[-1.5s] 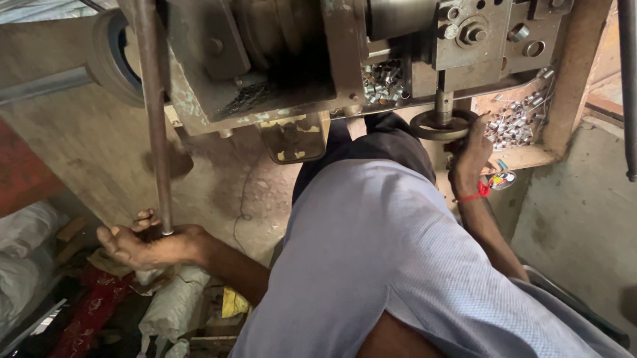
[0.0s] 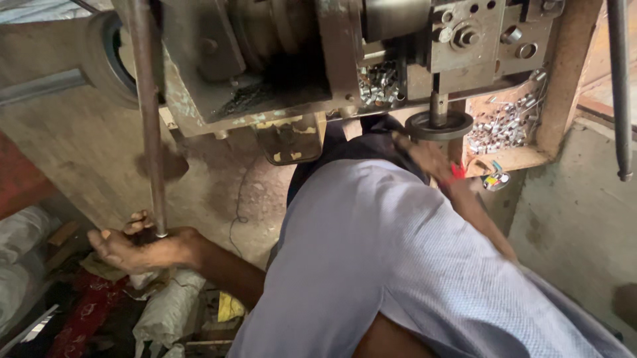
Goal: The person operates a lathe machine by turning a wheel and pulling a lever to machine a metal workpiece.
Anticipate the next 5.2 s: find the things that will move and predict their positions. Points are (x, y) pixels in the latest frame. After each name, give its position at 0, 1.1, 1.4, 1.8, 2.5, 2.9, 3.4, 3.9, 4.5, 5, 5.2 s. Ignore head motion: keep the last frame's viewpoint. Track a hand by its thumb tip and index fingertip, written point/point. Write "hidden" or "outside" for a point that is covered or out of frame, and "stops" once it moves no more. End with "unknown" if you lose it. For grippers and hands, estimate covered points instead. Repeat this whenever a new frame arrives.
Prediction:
left hand: (149, 230)/(112, 229) (115, 241)/(96, 229) (112, 239)/(94, 228) (118, 245)/(103, 230) (139, 239)/(112, 228) (113, 236)/(95, 227) (160, 224)/(123, 230) (120, 244)/(113, 224) (132, 236)/(117, 223) (115, 238)/(99, 228) (116, 235)/(102, 224)
right hand: (408, 144)/(408, 143) (482, 118)/(453, 128) (417, 129)/(416, 133) (426, 147)/(417, 140) (414, 135)/(412, 132) (492, 116)/(455, 115) (457, 129)/(437, 140) (417, 148)/(415, 165) (455, 132)/(444, 128) (487, 119)/(453, 116) (497, 115)/(456, 117)

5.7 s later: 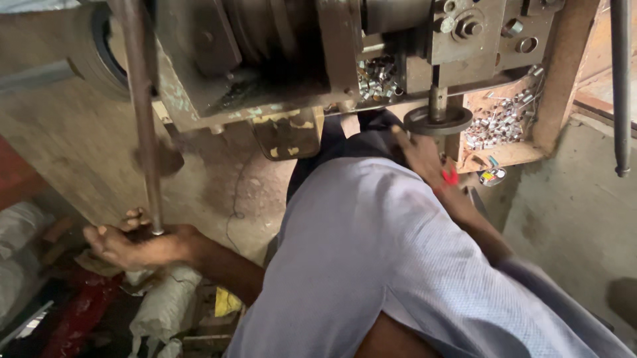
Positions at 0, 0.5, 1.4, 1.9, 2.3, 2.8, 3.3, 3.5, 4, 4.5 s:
round metal handwheel: (438, 120) (436, 119) (437, 122) (436, 120) (429, 111) (426, 112) (429, 118) stops
long steel lever: (144, 117) (148, 118) (144, 117) (140, 112) (119, 108) (118, 100) (119, 95) (117, 90) stops
left hand: (135, 223)/(104, 226) (146, 216)/(113, 233) (106, 237)/(91, 223) (101, 232)/(85, 221) (103, 242)/(84, 236) (116, 245)/(101, 231) (93, 242)/(75, 231) (93, 239)/(75, 228) (94, 232)/(73, 223) (89, 232)/(69, 220)
right hand: (410, 133)/(414, 134) (416, 127)/(418, 127) (477, 116)/(446, 116) (488, 109)/(459, 118) (403, 127)/(406, 125) (421, 120)/(422, 119) (429, 125)/(427, 114) (422, 130)/(412, 144) (479, 115)/(451, 141) (412, 122)/(415, 138)

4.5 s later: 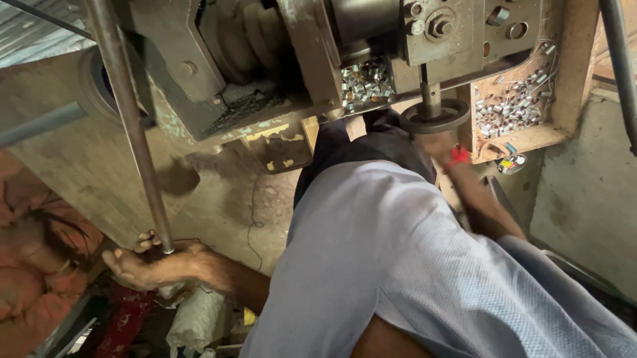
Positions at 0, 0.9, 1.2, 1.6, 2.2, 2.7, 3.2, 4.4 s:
long steel lever: (133, 125) (135, 129) (135, 125) (131, 130) (130, 132) (137, 131) (134, 130) (134, 140)
right hand: (417, 118)/(424, 134) (450, 120)/(439, 115) (435, 123)/(428, 144) (488, 101)/(452, 123) (410, 121)/(416, 132) (430, 118)/(430, 119) (446, 111)/(442, 103) (418, 127)/(418, 120)

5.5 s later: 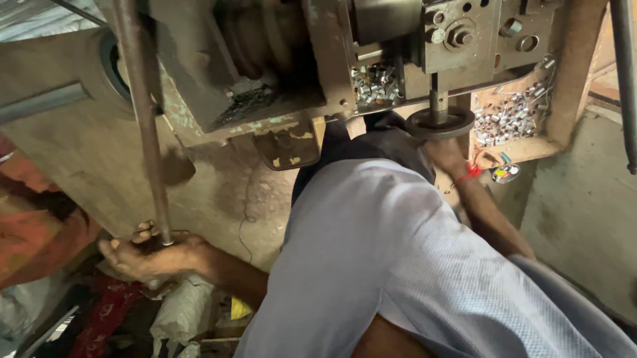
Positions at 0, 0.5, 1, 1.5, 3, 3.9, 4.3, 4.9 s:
left hand: (120, 248)/(119, 234) (123, 242)/(106, 237) stops
right hand: (423, 130)/(421, 125) (494, 111)/(458, 118) (466, 118)/(449, 144) (430, 149)/(422, 151) (490, 113)/(463, 117) (424, 133)/(422, 129) (438, 140)/(429, 144) (492, 111)/(456, 108)

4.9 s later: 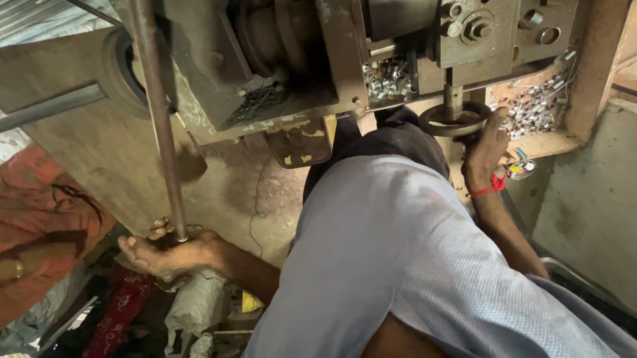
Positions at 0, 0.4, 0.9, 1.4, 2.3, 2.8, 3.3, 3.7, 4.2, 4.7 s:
left hand: (133, 243)/(118, 239) (137, 243)/(120, 238) (130, 242)/(116, 236) (159, 240)/(140, 233) (131, 243)/(117, 233) (132, 245)/(116, 234) (131, 244)/(118, 234) (130, 243)/(117, 229) stops
right hand: (506, 108)/(468, 106) (514, 103)/(476, 118) (447, 121)/(449, 116) (455, 114)/(450, 115) (506, 107)/(466, 104) (499, 114)/(470, 109) (453, 146)/(444, 139) (439, 125)/(436, 120) (422, 136)/(422, 148) (511, 107)/(470, 108)

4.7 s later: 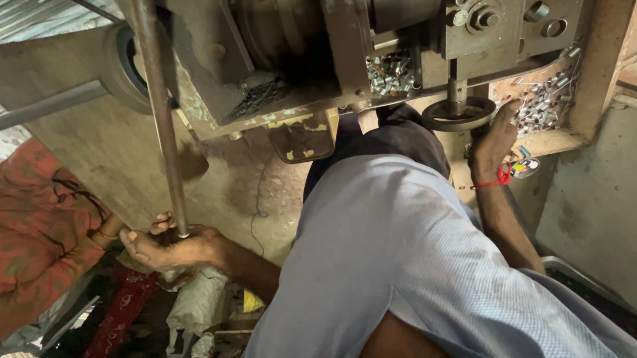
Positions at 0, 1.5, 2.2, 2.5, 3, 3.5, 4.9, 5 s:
left hand: (134, 240)/(122, 226) (135, 239)/(129, 221) (137, 238)/(123, 226) (138, 240)/(123, 226) (137, 241)/(122, 229) (156, 230)/(132, 235) (141, 239)/(130, 235) (138, 238)/(122, 233)
right hand: (515, 107)/(473, 108) (460, 132)/(446, 138) (519, 102)/(474, 105) (505, 101)/(475, 115) (469, 134)/(459, 135) (433, 133)/(428, 136) (465, 119)/(454, 136) (430, 131)/(431, 131)

